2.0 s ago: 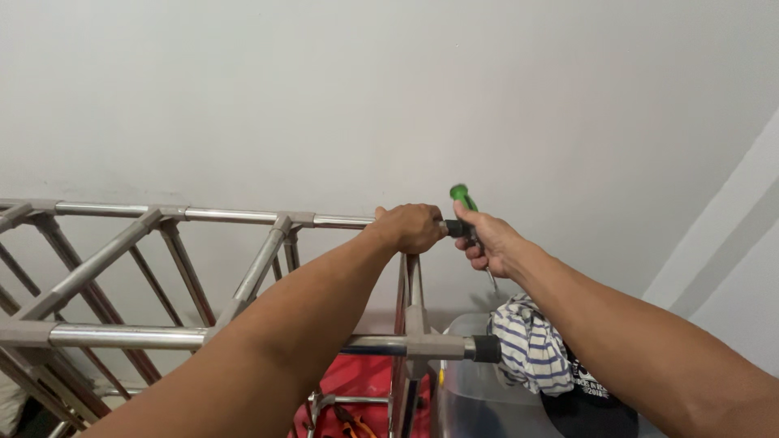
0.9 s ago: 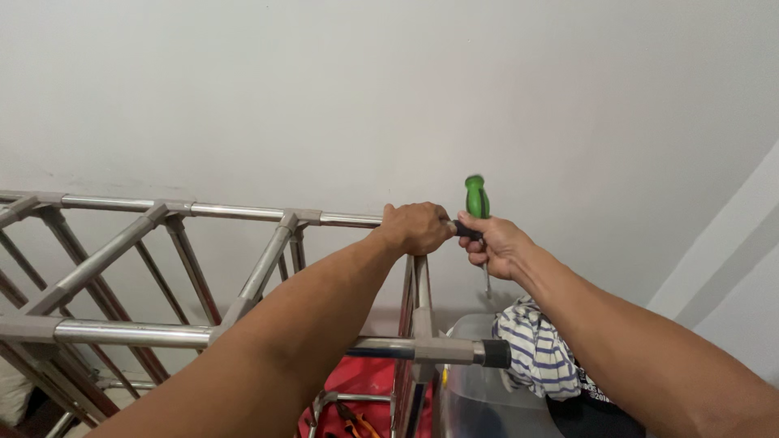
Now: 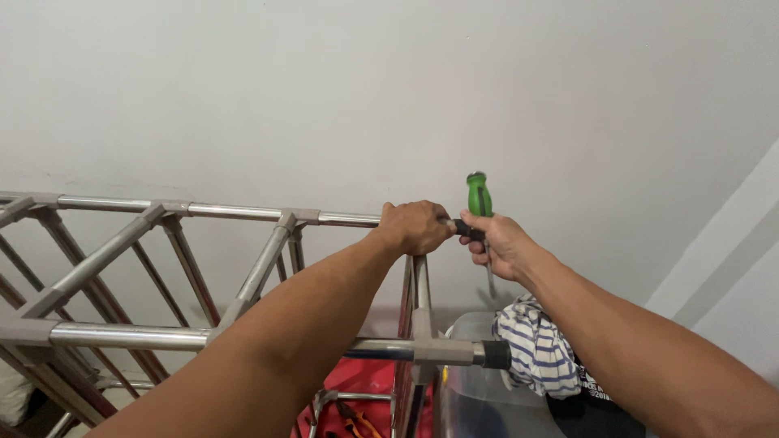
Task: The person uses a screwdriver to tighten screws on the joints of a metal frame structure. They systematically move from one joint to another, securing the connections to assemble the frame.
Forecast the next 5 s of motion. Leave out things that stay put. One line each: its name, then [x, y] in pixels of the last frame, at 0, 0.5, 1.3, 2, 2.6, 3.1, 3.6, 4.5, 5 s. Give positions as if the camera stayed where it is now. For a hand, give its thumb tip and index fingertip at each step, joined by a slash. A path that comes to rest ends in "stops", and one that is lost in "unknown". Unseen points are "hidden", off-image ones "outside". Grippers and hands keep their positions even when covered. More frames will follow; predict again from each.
green-handled screwdriver: [483, 227] [485, 223] [509, 206] [431, 185] [421, 167] [404, 189] [420, 182] [404, 198] [402, 203]
black rubber end cap: [466, 227] [464, 227] [476, 195] [361, 196] [333, 226] [330, 235] [329, 232] [319, 238] [318, 230]
left hand: [454, 228]/[445, 226] [454, 229]/[446, 223] [423, 191]/[424, 177] [372, 203]/[356, 193] [343, 240]/[345, 218] [348, 249]/[350, 227] [342, 245]/[338, 232] [332, 252]/[304, 223] [338, 234]/[327, 221]
right hand: [463, 211]/[466, 223] [461, 216]/[463, 221] [483, 204]/[480, 191] [414, 157]/[411, 184] [395, 170]/[400, 166] [381, 189]/[382, 188] [393, 182]/[405, 178] [372, 196]/[382, 185] [377, 200]/[380, 197]

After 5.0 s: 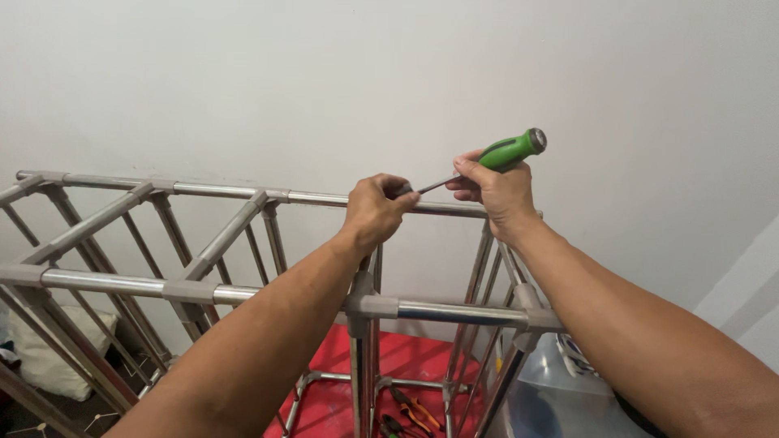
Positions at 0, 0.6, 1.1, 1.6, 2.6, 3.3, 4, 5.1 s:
green-handled screwdriver: [482, 164] [488, 157] [488, 158] [489, 161] [481, 157] [500, 133] [518, 129] [522, 146]
black rubber end cap: [402, 191] [407, 196] [406, 197] [406, 197] [409, 195] [436, 178] [426, 192] [455, 165]
left hand: [421, 193]/[408, 184] [430, 206]/[402, 205] [430, 208]/[394, 202] [430, 209]/[394, 204] [424, 205]/[406, 195] [440, 176]/[438, 175] [433, 191]/[420, 184] [444, 145]/[459, 173]
right hand: [459, 161]/[460, 160] [459, 155]/[469, 147] [458, 152]/[470, 148] [461, 151]/[468, 152] [460, 153]/[462, 160] [479, 105]/[474, 133] [483, 111]/[490, 125] [489, 154]/[485, 148]

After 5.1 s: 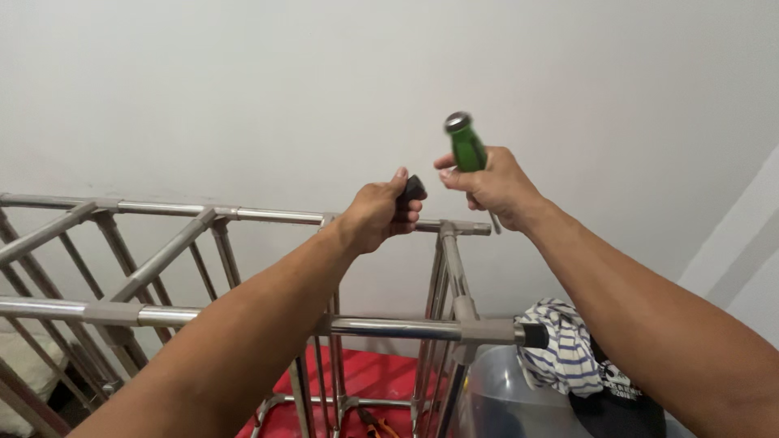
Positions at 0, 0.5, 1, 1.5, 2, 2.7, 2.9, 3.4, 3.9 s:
green-handled screwdriver: [475, 170] [500, 182] [521, 221] [516, 224] [514, 225] [511, 224] stops
black rubber end cap: [414, 189] [463, 188] [489, 218] [485, 223] [481, 223] [478, 225] stops
left hand: [402, 169]/[418, 196] [453, 170]/[458, 198] [460, 223]/[446, 219] [459, 221]/[444, 225] [467, 223]/[464, 220] [467, 227]/[463, 221] [462, 229]/[459, 222] [409, 223]/[398, 225] [408, 224]/[398, 222]
right hand: [443, 178]/[441, 172] [468, 186]/[468, 184] [492, 220]/[492, 214] [488, 229]/[486, 217] [486, 229]/[483, 220] stops

